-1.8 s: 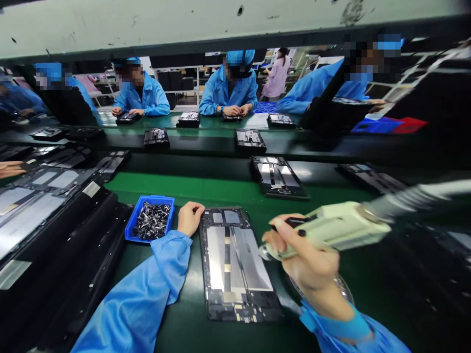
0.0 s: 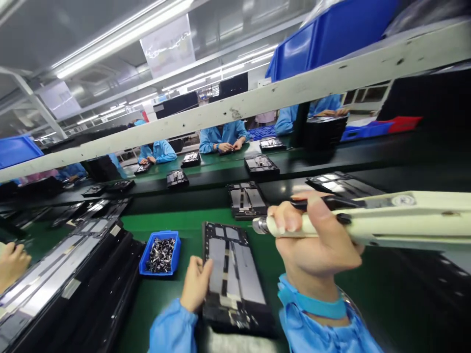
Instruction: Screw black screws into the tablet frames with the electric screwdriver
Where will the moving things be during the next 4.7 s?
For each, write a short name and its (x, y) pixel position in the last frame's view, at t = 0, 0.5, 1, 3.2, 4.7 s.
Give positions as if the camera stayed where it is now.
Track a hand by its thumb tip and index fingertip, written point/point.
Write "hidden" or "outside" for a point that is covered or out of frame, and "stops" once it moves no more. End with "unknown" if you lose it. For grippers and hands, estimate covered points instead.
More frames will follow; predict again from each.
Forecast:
cream electric screwdriver: (375, 220) (390, 286) (406, 279) (375, 289) (414, 308)
black tablet frame with silver panels: (232, 277) (193, 205) (140, 208) stops
black tablet frame with silver panels: (247, 199) (247, 199) hidden (242, 307) (242, 307)
small black and silver part: hidden hidden hidden (158, 239) (260, 291)
left hand: (208, 258)/(203, 266) (191, 199)/(185, 197) unknown
right hand: (308, 192)/(297, 202) (324, 264)/(325, 265) (332, 261)/(342, 268) (314, 269)/(321, 278) (342, 282)/(348, 293)

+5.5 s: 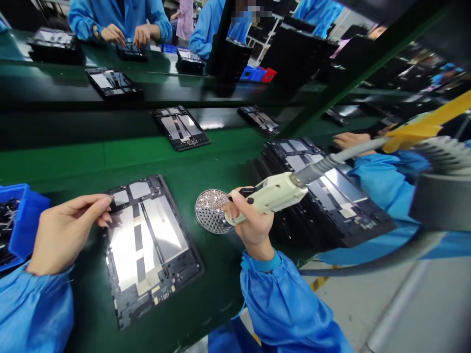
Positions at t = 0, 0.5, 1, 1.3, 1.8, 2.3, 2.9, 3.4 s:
cream electric screwdriver: (271, 195) (288, 202) (238, 187) (171, 173) (82, 145) (79, 151) (69, 155) hidden
black tablet frame with silver panels: (149, 245) (149, 245) (149, 245) (149, 245) (149, 245) (149, 245) (149, 245) (146, 232)
small black and silver part: (112, 198) (99, 193) (100, 196) (111, 198) (113, 196) (112, 197) (107, 198) hidden
left hand: (113, 200)/(110, 202) (98, 191)/(98, 191) (94, 194)/(100, 192) (105, 198)/(109, 197) (108, 197)/(112, 197) (105, 198)/(115, 197) (104, 198)/(111, 201) (126, 249)/(121, 238)
right hand: (232, 192)/(234, 200) (240, 193)/(240, 197) (179, 188)/(182, 190) (107, 185)/(127, 195) (32, 158)/(71, 179) (36, 162)/(69, 182) (18, 165)/(59, 179) unknown

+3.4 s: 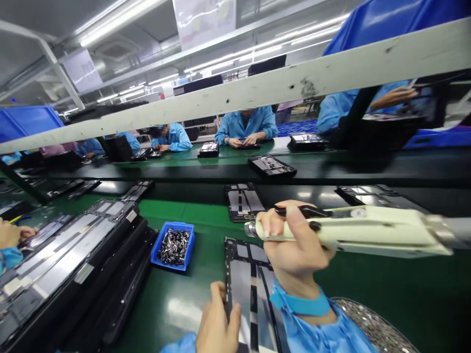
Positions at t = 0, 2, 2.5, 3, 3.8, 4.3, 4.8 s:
cream electric screwdriver: (357, 230) outside outside outside (328, 342) outside hidden
black tablet frame with silver panels: (254, 299) (170, 189) stops
small black and silver part: hidden hidden hidden (190, 235) (277, 295) (279, 300) (284, 301)
right hand: (291, 203)/(283, 208) (414, 307)/(444, 351) (397, 300)/(430, 347) (300, 320)/(303, 324) (266, 321)/(277, 336) unknown

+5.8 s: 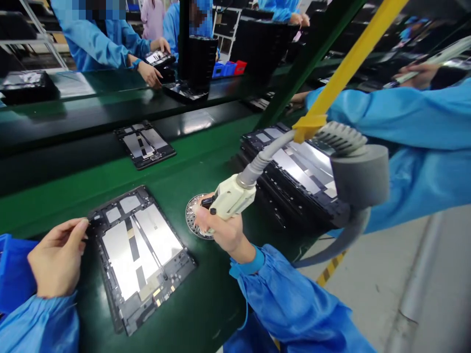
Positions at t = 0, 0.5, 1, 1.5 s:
cream electric screwdriver: (230, 198) (238, 209) (147, 198) (66, 180)
small black and silver part: (89, 220) (92, 216) (104, 216) (107, 216)
left hand: (89, 222)/(84, 219) (89, 216)/(92, 218) (99, 218)/(103, 219) (101, 220)/(109, 218)
right hand: (189, 207)/(203, 215) (204, 204)/(203, 204) (100, 216)/(121, 215) (25, 197)/(59, 207)

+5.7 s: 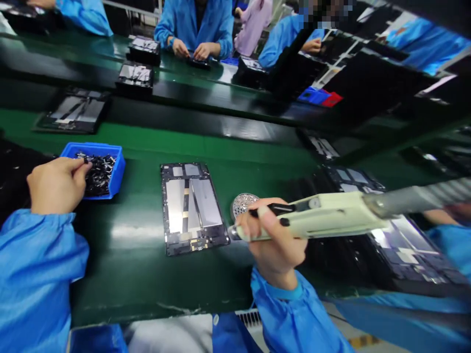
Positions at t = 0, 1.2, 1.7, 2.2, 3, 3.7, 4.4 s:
cream electric screwdriver: (316, 216) (240, 225) (240, 223) (360, 196) (284, 181) (309, 189) (320, 185)
small black and silver part: hidden hidden hidden (207, 218) (183, 196) (165, 179) (171, 175)
right hand: (262, 206)/(255, 210) (200, 223)/(217, 235) (208, 222)/(222, 229) (282, 182)/(269, 184) (255, 168)/(256, 188) (268, 176)/(266, 185) (279, 172)/(275, 184)

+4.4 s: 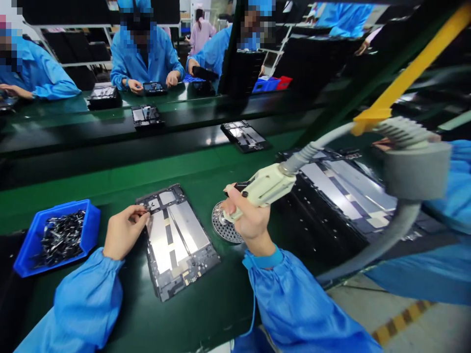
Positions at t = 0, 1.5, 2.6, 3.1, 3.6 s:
cream electric screwdriver: (263, 187) (190, 175) (128, 175) (142, 163) (229, 204)
left hand: (148, 213)/(145, 212) (142, 207)/(146, 204) (142, 208)/(147, 208) (140, 206)/(144, 208) (140, 204)/(144, 209)
right hand: (226, 186)/(231, 195) (155, 181)/(168, 186) (103, 182)/(121, 193) (108, 168)/(121, 175) (190, 205)/(193, 204)

